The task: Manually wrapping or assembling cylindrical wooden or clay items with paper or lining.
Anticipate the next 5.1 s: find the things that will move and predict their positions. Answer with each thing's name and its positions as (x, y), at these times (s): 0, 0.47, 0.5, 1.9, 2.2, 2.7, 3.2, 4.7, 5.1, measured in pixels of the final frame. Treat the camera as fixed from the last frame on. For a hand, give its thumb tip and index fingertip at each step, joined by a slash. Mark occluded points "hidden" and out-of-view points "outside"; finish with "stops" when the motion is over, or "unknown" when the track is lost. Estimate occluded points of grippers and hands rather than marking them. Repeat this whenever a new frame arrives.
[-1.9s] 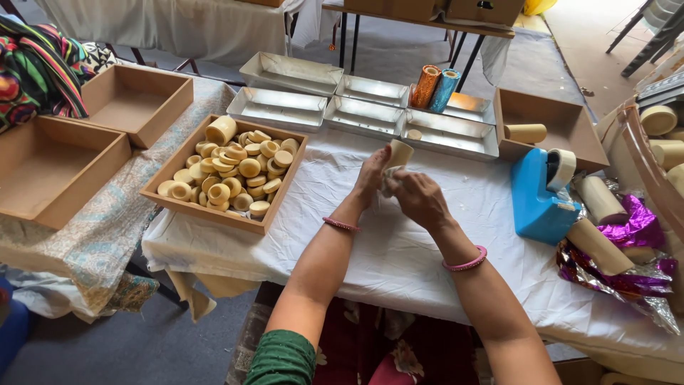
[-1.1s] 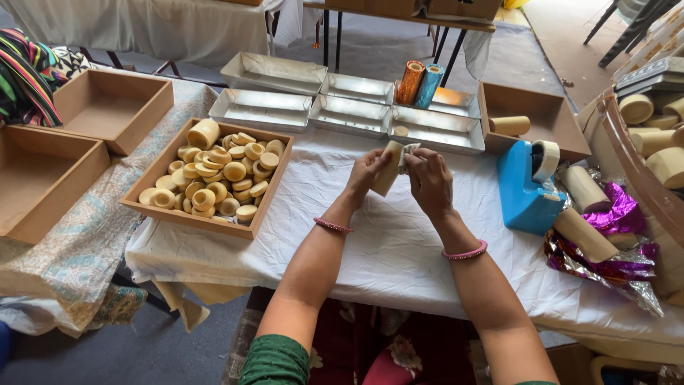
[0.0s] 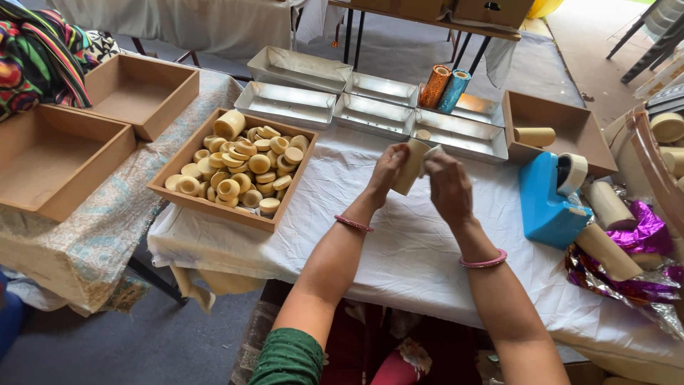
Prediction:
pale wooden cylinder cup: (409, 166) (405, 173) (406, 170) (396, 161) (389, 156) (388, 152) (390, 154) stops
small whitish sandpaper piece: (432, 156) (430, 156) (431, 155) (417, 160) (412, 165) (409, 168) (416, 166) (416, 175) (411, 179)
left hand: (403, 146)/(409, 147) (409, 156)/(413, 160) (409, 155)/(414, 158) (404, 170)/(407, 139) (398, 163)/(413, 142) (399, 159)/(412, 140) (398, 157)/(418, 143) stops
right hand: (428, 169)/(428, 162) (428, 164)/(428, 157) (431, 163)/(432, 156) (421, 166)/(420, 160) (414, 169)/(413, 163) (408, 176)/(410, 170) (418, 166)/(421, 162) (416, 180)/(417, 176) (412, 182)/(414, 178)

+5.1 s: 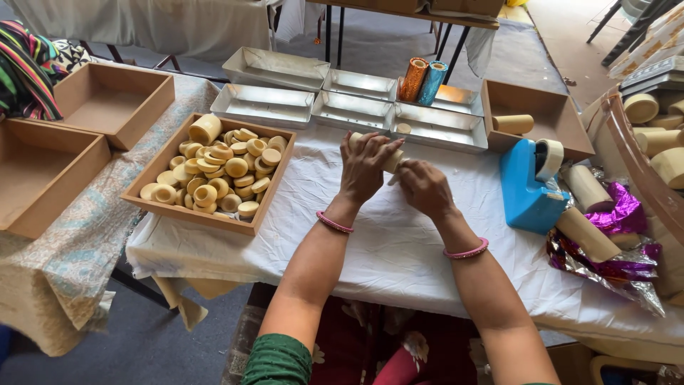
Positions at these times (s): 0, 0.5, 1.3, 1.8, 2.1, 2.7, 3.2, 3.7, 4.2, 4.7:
small whitish sandpaper piece: (398, 171) (394, 170) (396, 167) (406, 157) (399, 166) (397, 170) (400, 166) (411, 164) (388, 171) (392, 169)
left hand: (385, 155)/(401, 140) (385, 154)/(398, 136) (388, 160)/(400, 141) (384, 160)/(401, 140) (388, 158)/(395, 134) (390, 157)/(399, 136) (391, 160)/(401, 137) (393, 160)/(408, 139) (387, 141)/(365, 116) (372, 137)/(380, 130)
right hand: (399, 175)/(400, 171) (397, 173)/(398, 169) (395, 171)/(398, 168) (400, 168)/(397, 167) (397, 169)/(402, 166) (396, 173)/(399, 171) (401, 167)/(403, 166) (412, 161)/(415, 157) (390, 176)/(389, 175) (388, 177)/(389, 176)

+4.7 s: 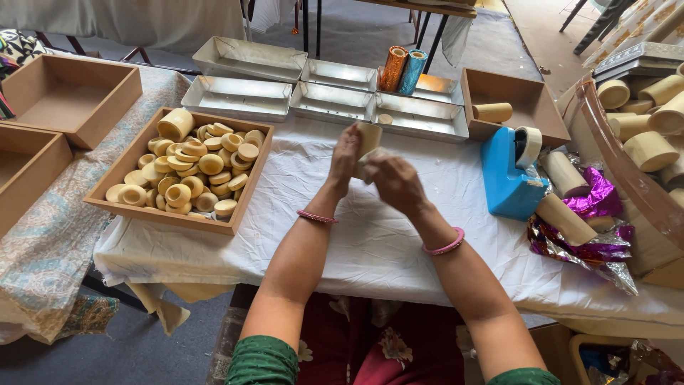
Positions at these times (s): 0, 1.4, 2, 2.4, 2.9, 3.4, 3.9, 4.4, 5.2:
pale wooden cylinder cup: (367, 147) (359, 140) (363, 144) (359, 142) (364, 148) (372, 154) (372, 159) (371, 159) (364, 151)
small whitish sandpaper piece: (373, 161) (374, 155) (380, 148) (378, 150) (389, 143) (399, 133) (398, 140) (396, 139) (383, 148)
left hand: (352, 130)/(359, 122) (344, 127)/(358, 128) (345, 128)/(363, 133) (339, 129)/(360, 131) (346, 128)/(366, 131) (362, 134)/(380, 138) (373, 143)/(382, 143) (373, 140)/(380, 140) (354, 130)/(366, 132)
right hand: (369, 169)/(370, 169) (357, 176)/(358, 172) (368, 171)/(369, 172) (363, 177)/(365, 172) (384, 163)/(382, 155) (387, 152)/(397, 149) (385, 156)/(386, 149) (390, 150)/(391, 144) (375, 166)/(373, 164)

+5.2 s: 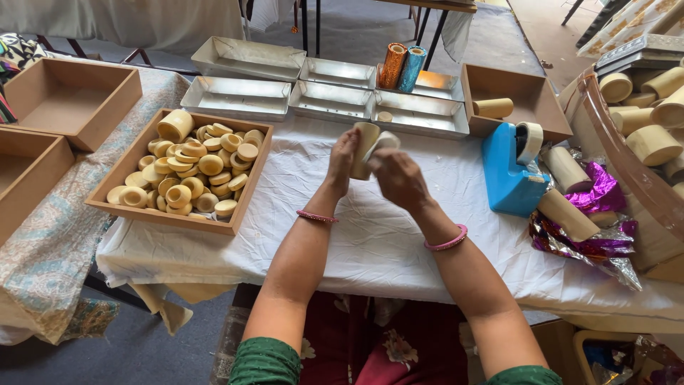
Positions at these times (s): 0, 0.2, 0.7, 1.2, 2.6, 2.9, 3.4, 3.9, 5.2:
pale wooden cylinder cup: (363, 150) (363, 147) (357, 144) (361, 140) (376, 154) (354, 139) (380, 147) (377, 151) (365, 169)
small whitish sandpaper piece: (382, 147) (377, 149) (367, 157) (373, 152) (399, 132) (364, 156) (399, 139) (393, 142) (383, 147)
left hand: (353, 129)/(366, 131) (345, 131)/(363, 135) (341, 130)/(352, 124) (344, 125)/(362, 124) (381, 140)/(386, 137) (339, 126)/(348, 124) (379, 140)/(383, 134) (392, 167)/(368, 112) (369, 137)/(377, 137)
right hand: (374, 165)/(372, 163) (364, 175)/(366, 169) (360, 180)/(355, 178) (361, 179)/(361, 173) (398, 149)/(393, 141) (366, 175)/(358, 172) (402, 144)/(398, 135) (391, 152)/(389, 142) (379, 158)/(378, 155)

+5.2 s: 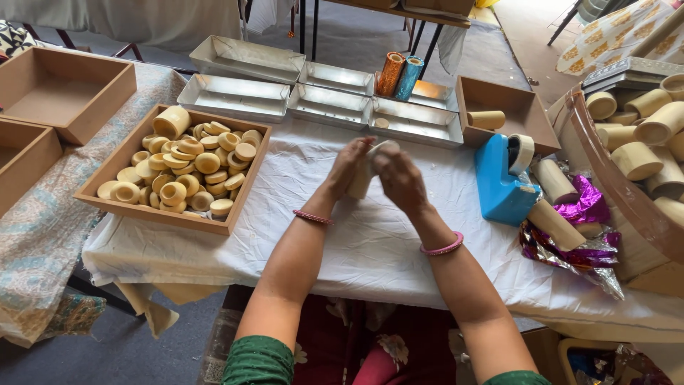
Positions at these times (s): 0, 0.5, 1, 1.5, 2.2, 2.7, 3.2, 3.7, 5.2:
pale wooden cylinder cup: (362, 173) (349, 157) (366, 151) (370, 163) (369, 171) (376, 169) (377, 166) (371, 157) (364, 166)
small whitish sandpaper piece: (383, 152) (360, 180) (385, 152) (394, 146) (384, 147) (394, 151) (392, 151) (391, 150) (380, 151)
left hand: (367, 141)/(375, 142) (333, 129)/(347, 122) (371, 159)/(367, 119) (360, 141)/(368, 147) (363, 141)/(368, 153) (373, 146)/(363, 144) (374, 156)/(351, 128) (372, 172)/(342, 123) (362, 138)/(345, 118)
right hand: (378, 163)/(378, 160) (362, 182)/(359, 179) (383, 164)/(381, 154) (386, 165)/(379, 153) (374, 167)/(369, 153) (395, 159)/(388, 148) (391, 162)/(388, 152) (382, 168)/(376, 157) (380, 160)/(380, 147)

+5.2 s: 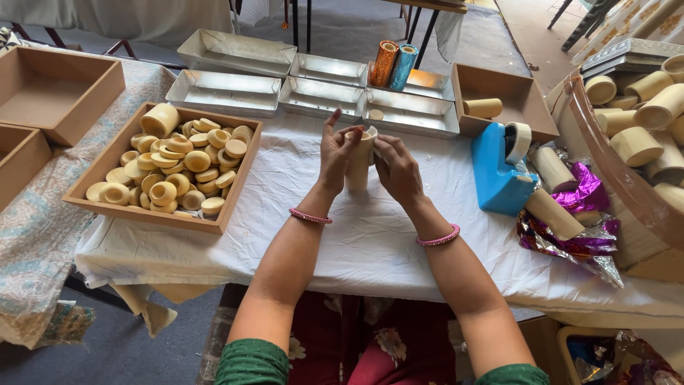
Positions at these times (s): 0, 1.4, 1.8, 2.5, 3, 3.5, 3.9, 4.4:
pale wooden cylinder cup: (359, 160) (341, 147) (357, 152) (359, 150) (361, 160) (340, 142) (364, 155) (367, 170)
small whitish sandpaper piece: (375, 144) (354, 164) (373, 151) (378, 151) (381, 148) (354, 164) (383, 146) (389, 144)
left hand: (356, 131)/(340, 111) (326, 122)/(342, 120) (352, 130)/(353, 119) (354, 130)/(353, 117) (374, 142)/(376, 138) (321, 123)/(346, 128) (354, 132)/(369, 128) (373, 143)/(384, 151)
right hand: (375, 154)/(376, 140) (352, 180)/(347, 172) (372, 157)/(373, 146) (377, 153)/(379, 141) (385, 148)/(382, 138) (350, 177)/(341, 170) (386, 147)/(386, 138) (388, 143)/(392, 134)

